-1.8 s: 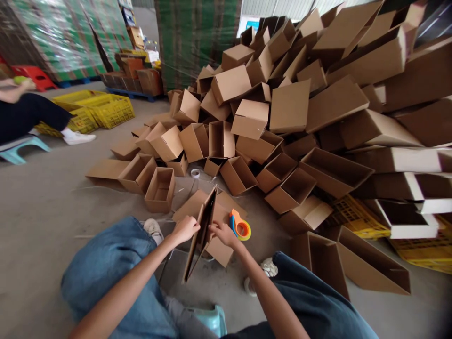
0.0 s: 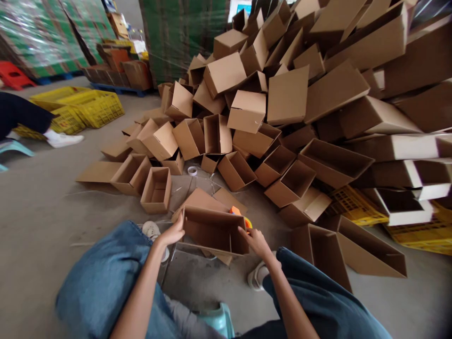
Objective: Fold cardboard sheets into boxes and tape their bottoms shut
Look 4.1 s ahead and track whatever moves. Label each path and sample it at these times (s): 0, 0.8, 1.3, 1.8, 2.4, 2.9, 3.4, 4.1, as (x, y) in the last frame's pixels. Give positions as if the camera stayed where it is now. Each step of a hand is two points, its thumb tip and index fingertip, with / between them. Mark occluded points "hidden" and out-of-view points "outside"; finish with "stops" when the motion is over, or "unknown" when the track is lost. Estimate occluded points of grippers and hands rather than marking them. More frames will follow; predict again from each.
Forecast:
left hand: (183, 232)/(186, 208) (195, 222)/(191, 213) (194, 223)/(189, 211) (194, 226)/(189, 216) (196, 225)/(191, 214) (195, 225)/(191, 215) (193, 226)/(190, 213) (183, 217)/(186, 233)

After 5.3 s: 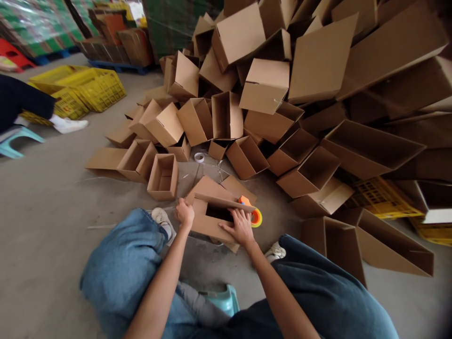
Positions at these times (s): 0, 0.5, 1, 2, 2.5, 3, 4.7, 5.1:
left hand: (184, 203)/(186, 203) (184, 203)/(186, 204) (185, 205)/(188, 205) (194, 207)/(194, 203) (193, 212)/(192, 207) (196, 212)/(195, 206) unknown
right hand: (220, 224)/(227, 210) (214, 231)/(222, 204) (218, 231)/(220, 208) (221, 221)/(218, 219) (221, 221)/(220, 219) (219, 222)/(217, 220) (223, 221)/(226, 216) (224, 220)/(228, 219)

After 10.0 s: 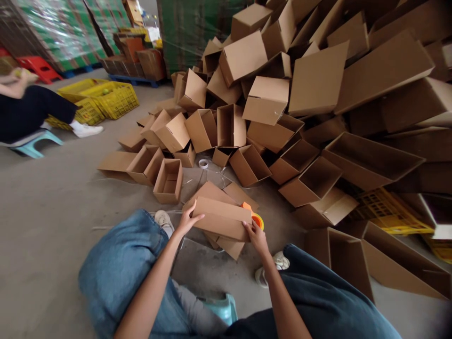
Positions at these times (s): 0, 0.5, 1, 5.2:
blue and orange tape dispenser: (254, 218) (254, 218) (254, 218) (282, 221)
left hand: (203, 215)/(198, 199) (201, 209)/(197, 200) (201, 209)/(197, 199) (242, 212)/(235, 222)
right hand: (245, 222)/(245, 222) (244, 220)/(248, 218) (244, 221)/(248, 220) (297, 195)/(284, 205)

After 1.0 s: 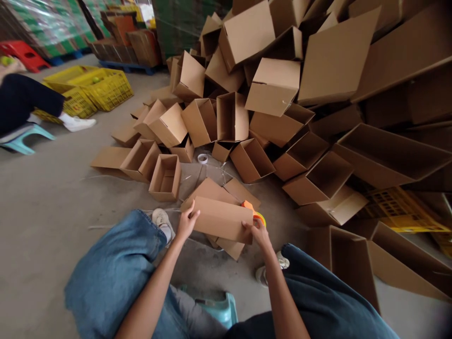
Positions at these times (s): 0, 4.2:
brown cardboard box: (222, 219) (227, 231)
blue and orange tape dispenser: (256, 215) (290, 232)
left hand: (199, 210)/(194, 199) (244, 229)/(235, 238)
right hand: (245, 222)/(250, 220) (313, 208)/(294, 217)

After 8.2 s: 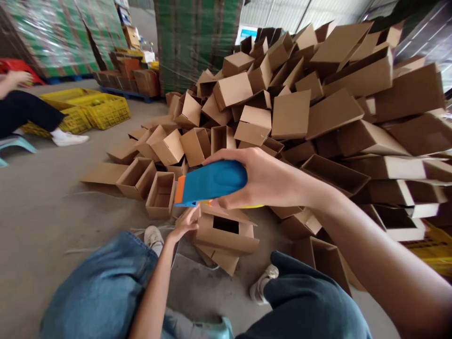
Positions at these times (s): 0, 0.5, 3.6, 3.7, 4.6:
blue and orange tape dispenser: (212, 185) (190, 185) (267, 244) stops
right hand: (220, 203)/(205, 168) (195, 204)/(183, 167) (284, 258)/(270, 242) stops

